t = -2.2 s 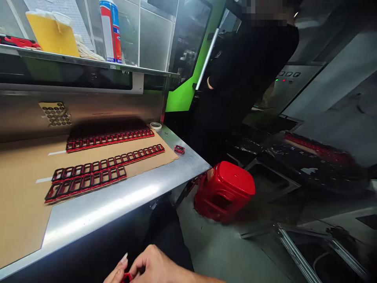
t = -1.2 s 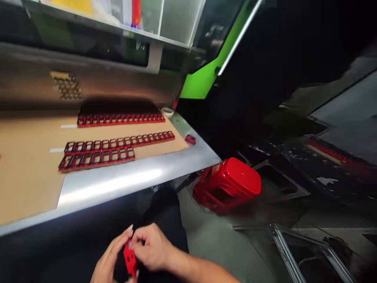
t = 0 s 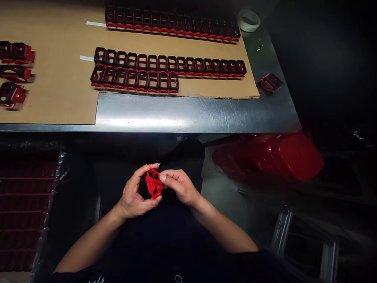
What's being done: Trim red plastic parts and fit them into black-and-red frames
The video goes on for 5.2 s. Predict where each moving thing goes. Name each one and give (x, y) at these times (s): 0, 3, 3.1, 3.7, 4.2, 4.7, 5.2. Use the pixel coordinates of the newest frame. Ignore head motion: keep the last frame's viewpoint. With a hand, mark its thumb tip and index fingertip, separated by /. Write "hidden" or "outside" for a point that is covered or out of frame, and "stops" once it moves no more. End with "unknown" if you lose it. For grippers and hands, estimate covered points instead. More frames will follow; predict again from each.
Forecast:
red and black plastic frame: (154, 184) (179, 196) (175, 187) (152, 179) (159, 195) (154, 196) (155, 198)
right hand: (159, 175)/(157, 185) (184, 179)/(184, 188) (182, 179)/(177, 189) (159, 165)/(142, 160) (158, 175)/(147, 177) (160, 180)/(143, 173) (157, 179)/(147, 179)

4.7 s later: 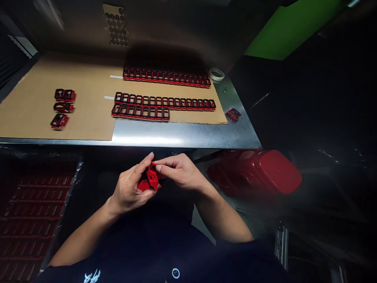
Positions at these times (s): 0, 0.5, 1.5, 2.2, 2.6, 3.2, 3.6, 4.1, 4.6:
red and black plastic frame: (153, 178) (153, 180) (149, 185) (149, 186) (150, 186) (151, 190) stops
left hand: (156, 182)/(153, 155) (152, 182)/(152, 160) (151, 185)/(147, 166) (152, 188)/(149, 166) (152, 189)/(151, 168) (152, 191)/(155, 170) stops
right hand: (156, 168)/(146, 167) (154, 168)/(148, 171) (150, 172)/(146, 177) (153, 178)/(144, 174) (154, 178)/(145, 175) (153, 178)/(148, 179) (155, 178)/(151, 183) stops

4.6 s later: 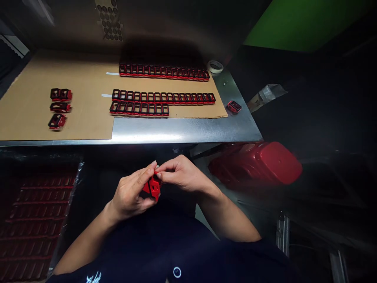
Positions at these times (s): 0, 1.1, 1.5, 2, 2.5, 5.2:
red and black plastic frame: (154, 187) (154, 188) (146, 186) (148, 185) (146, 183) hidden
left hand: (155, 188)/(157, 166) (155, 189)/(156, 167) (153, 199)/(141, 166) (155, 199)/(144, 166) (156, 195)/(144, 170) (209, 100)/(208, 96)
right hand: (156, 176)/(153, 181) (153, 176)/(152, 180) (159, 159)/(163, 169) (156, 181)/(147, 191) (148, 189)/(150, 188) unknown

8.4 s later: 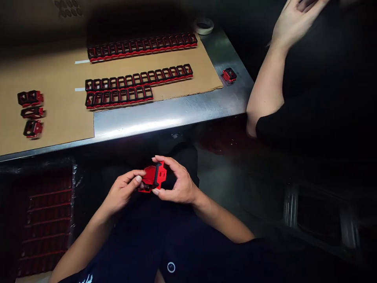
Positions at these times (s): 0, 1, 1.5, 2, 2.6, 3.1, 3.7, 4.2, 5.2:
red and black plastic frame: (160, 175) (148, 183) (150, 181) (152, 184) (150, 186) (153, 187) (153, 185) (147, 189) (143, 198)
red and black plastic frame: (144, 186) (137, 190) hidden hidden (140, 167) (134, 167) (137, 167) (134, 166) hidden
left hand: (144, 179)/(148, 175) (151, 192)/(153, 183) (144, 190)/(147, 169) (155, 197)/(148, 168) (151, 194)/(146, 170) (150, 193)/(147, 177) (157, 195)/(148, 170) (152, 201)/(141, 172) (143, 219)/(152, 179)
right hand: (154, 191)/(155, 158) (162, 189)/(156, 173) (152, 197)/(154, 195) (152, 196)/(151, 199) (157, 193)/(152, 183) (152, 196)/(150, 184) (156, 182)/(150, 184) (165, 178)/(162, 191) (153, 193)/(146, 200)

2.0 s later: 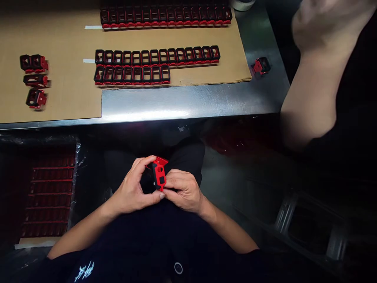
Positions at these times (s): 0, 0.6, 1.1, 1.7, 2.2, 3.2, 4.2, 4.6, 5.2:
red and black plastic frame: (160, 176) (157, 178) (161, 179) (160, 177) (154, 181) (149, 190) (149, 192) stops
red and black plastic frame: hidden (148, 156) (142, 155) (145, 155) (142, 154) hidden (139, 165) stops
left hand: (161, 190)/(156, 158) (156, 185)/(155, 160) (155, 184)/(156, 167) (162, 187)/(156, 160) (158, 193)/(149, 162) (148, 211)/(159, 170) (151, 191)/(150, 182) stops
right hand: (159, 189)/(157, 192) (165, 186)/(159, 174) (158, 188)/(157, 176) (163, 174)/(156, 175) (174, 172)/(169, 184) (160, 185)/(152, 191) (150, 187)/(152, 186) (154, 187)/(151, 188) (155, 188)/(151, 188)

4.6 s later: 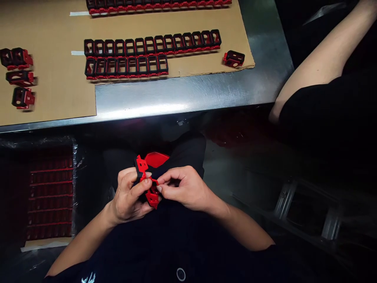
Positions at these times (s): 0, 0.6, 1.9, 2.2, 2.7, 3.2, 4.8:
left hand: (157, 193)/(153, 181) (157, 193)/(155, 181) (156, 193)/(156, 181) (158, 193)/(155, 178) (160, 195)/(150, 170) (160, 195)/(153, 169) (58, 237)/(53, 238)
right hand: (158, 187)/(154, 188) (158, 188)/(155, 188) (156, 191)/(158, 190) (158, 189)/(158, 188) (159, 181)/(155, 173) (153, 186)/(159, 180) unknown

